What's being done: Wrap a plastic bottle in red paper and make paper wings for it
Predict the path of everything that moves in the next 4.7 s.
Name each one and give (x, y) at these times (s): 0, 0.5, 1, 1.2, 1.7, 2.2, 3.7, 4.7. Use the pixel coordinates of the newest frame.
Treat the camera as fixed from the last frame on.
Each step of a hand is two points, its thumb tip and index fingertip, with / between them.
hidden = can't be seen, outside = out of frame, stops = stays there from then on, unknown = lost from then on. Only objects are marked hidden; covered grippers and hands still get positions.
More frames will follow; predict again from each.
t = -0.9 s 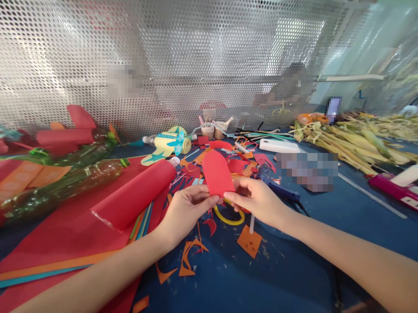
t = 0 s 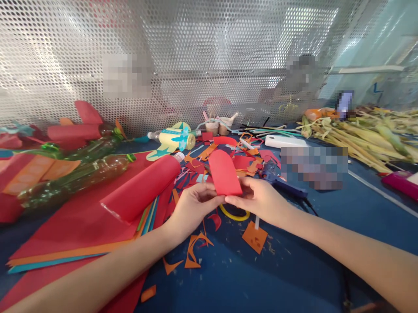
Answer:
red rounded paper wing: (225, 173) (224, 171) (220, 168) (220, 169) (216, 171) (213, 172) (210, 183) (216, 174)
left hand: (229, 198)/(225, 192) (229, 196)/(226, 191) (224, 191)/(222, 188) (225, 191)/(224, 188) (227, 193)/(225, 190) (226, 193)/(223, 193) (225, 203)/(227, 201) (225, 194)/(223, 196)
right hand: (227, 198)/(225, 191) (229, 194)/(226, 192) (230, 187)/(230, 191) (230, 187)/(230, 190) (228, 190)/(230, 194) (227, 190)/(229, 194) (225, 196)/(232, 200) (229, 187)/(227, 192)

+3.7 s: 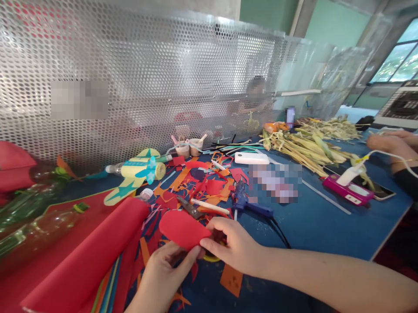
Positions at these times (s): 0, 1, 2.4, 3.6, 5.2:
red rounded paper wing: (184, 229) (189, 216) (194, 264) (164, 210) (151, 193)
scissors with yellow and red handles: (201, 222) (201, 222) (201, 222) (207, 231) (212, 252)
left hand: (201, 250)/(203, 247) (199, 241)/(199, 240) (195, 250)/(186, 250) (161, 216)/(162, 218) (132, 203)/(145, 212)
right hand: (201, 242)/(208, 245) (203, 231)/(203, 234) (201, 270)/(193, 243) (209, 234)/(215, 224) (217, 278)/(213, 279)

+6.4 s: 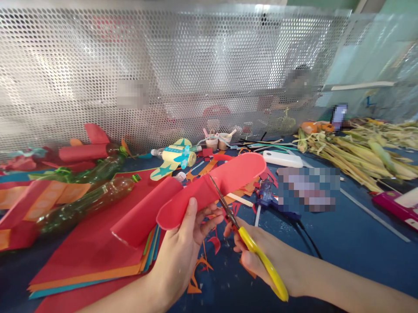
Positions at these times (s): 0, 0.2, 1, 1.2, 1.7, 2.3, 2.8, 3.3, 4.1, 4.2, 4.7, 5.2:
red rounded paper wing: (210, 189) (210, 189) (208, 189) (208, 189) (208, 189) (204, 189) (201, 191) (210, 194) (201, 202) (201, 202) (200, 199) (203, 202)
scissors with yellow and red handles: (241, 230) (241, 231) (243, 230) (242, 229) (243, 228) (243, 227) (240, 227) (242, 225) (244, 224) (243, 224) (241, 211) (243, 201)
left hand: (203, 198)/(209, 201) (202, 198)/(208, 202) (201, 199)/(207, 202) (202, 197)/(208, 202) (202, 197)/(208, 200) (203, 197)/(207, 200) (206, 195)/(209, 201) (209, 200)/(213, 207) (211, 202)/(213, 195) (210, 202)/(213, 194) (210, 199)/(214, 197) (208, 202)/(216, 201)
right hand: (239, 256)/(231, 246) (240, 252)/(237, 248) (239, 252)/(240, 246) (239, 251)/(238, 245) (238, 247)/(242, 246) (238, 246)/(245, 244) (237, 252)/(235, 244) (239, 250)/(233, 238) (234, 238)/(230, 239) (235, 237)/(234, 241) (229, 221)/(246, 230) (246, 213)/(249, 207)

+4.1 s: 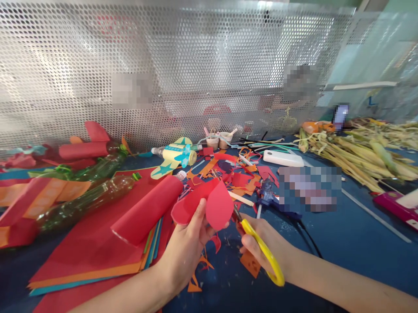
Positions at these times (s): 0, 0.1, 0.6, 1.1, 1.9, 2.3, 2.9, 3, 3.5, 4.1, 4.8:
red rounded paper wing: (202, 201) (202, 201) (201, 198) (204, 201) (206, 203) (216, 212) (215, 203) (213, 203) (197, 191) (194, 189) (194, 189)
red rounded paper wing: hidden hidden (225, 235) (225, 235) (237, 211) (232, 226) (221, 213) (219, 212) (200, 195) hidden hidden
scissors with yellow and red handles: (245, 223) (245, 224) (242, 210) (244, 200) stops
long red paper scrap: hidden hidden (235, 169) (235, 169) (235, 169) (235, 169) (235, 169) (235, 169) (235, 169) (233, 165) (224, 177)
left hand: (212, 201)/(214, 194) (211, 201)/(214, 193) (210, 198)/(215, 196) (209, 201)/(217, 200) (215, 203)/(217, 203) (230, 230)/(227, 221) (223, 210)/(223, 203) (219, 208)/(218, 197) (193, 198)/(202, 180) (209, 207)/(216, 202) (214, 215)/(221, 215)
right hand: (235, 237)/(231, 238) (236, 236)/(235, 240) (230, 221)/(247, 230) (246, 212)/(250, 206) (238, 213)/(239, 209) (241, 226)/(242, 231) (228, 233)/(224, 221) (229, 232)/(224, 222) (231, 229)/(226, 228) (238, 186)/(231, 189) (229, 173)/(223, 175)

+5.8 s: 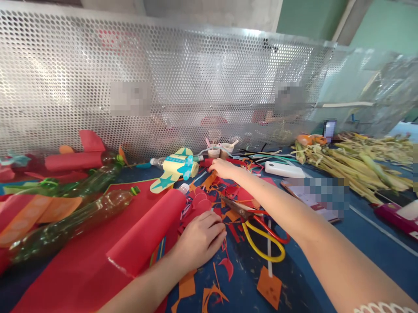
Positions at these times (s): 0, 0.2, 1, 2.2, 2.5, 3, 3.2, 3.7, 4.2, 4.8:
orange paper strip: (211, 178) (212, 178) (221, 161) (226, 228) (227, 232) (226, 230) (227, 231) (225, 227) (224, 219) (229, 214)
left hand: (225, 231)/(228, 231) (225, 231)/(228, 231) (219, 222)/(224, 214) (230, 231)/(231, 248) (232, 229)/(230, 253) (227, 224)/(230, 250) (226, 224)/(230, 250) (227, 221)/(231, 249) (223, 215)/(231, 223) (224, 219)/(229, 224)
right hand: (211, 175)/(209, 171) (212, 175)/(210, 171) (221, 162)/(218, 161) (236, 234)/(245, 241) (236, 238)/(244, 244) (235, 232)/(244, 235) (234, 231)/(247, 239) (235, 229)/(251, 239) (238, 221)/(247, 228) (244, 205)/(251, 214)

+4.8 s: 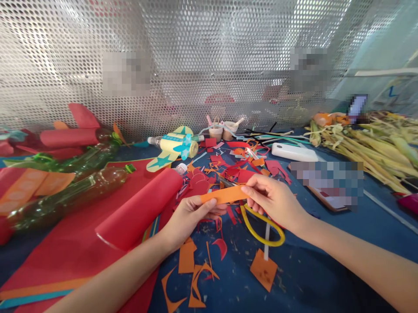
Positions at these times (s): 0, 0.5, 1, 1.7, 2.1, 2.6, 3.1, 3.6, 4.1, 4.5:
orange paper strip: (224, 196) (223, 198) (223, 199) (224, 198) (225, 197) (223, 196) (225, 200) (224, 203) (214, 188) (213, 189)
left hand: (218, 201)/(224, 206) (219, 199)/(222, 203) (218, 198)/(222, 202) (218, 198)/(222, 204) (217, 198)/(221, 204) (217, 198)/(221, 201) (220, 201)/(222, 198) (220, 203)/(224, 199) (212, 190)/(213, 190) (211, 190)/(211, 191)
right hand: (240, 188)/(248, 197) (240, 189)/(248, 198) (238, 192)/(245, 199) (238, 192)/(244, 198) (239, 187)/(243, 197) (239, 189)/(244, 197) (238, 189)/(240, 195) (240, 190)/(243, 198) (249, 201)/(260, 201) (251, 207)/(262, 204)

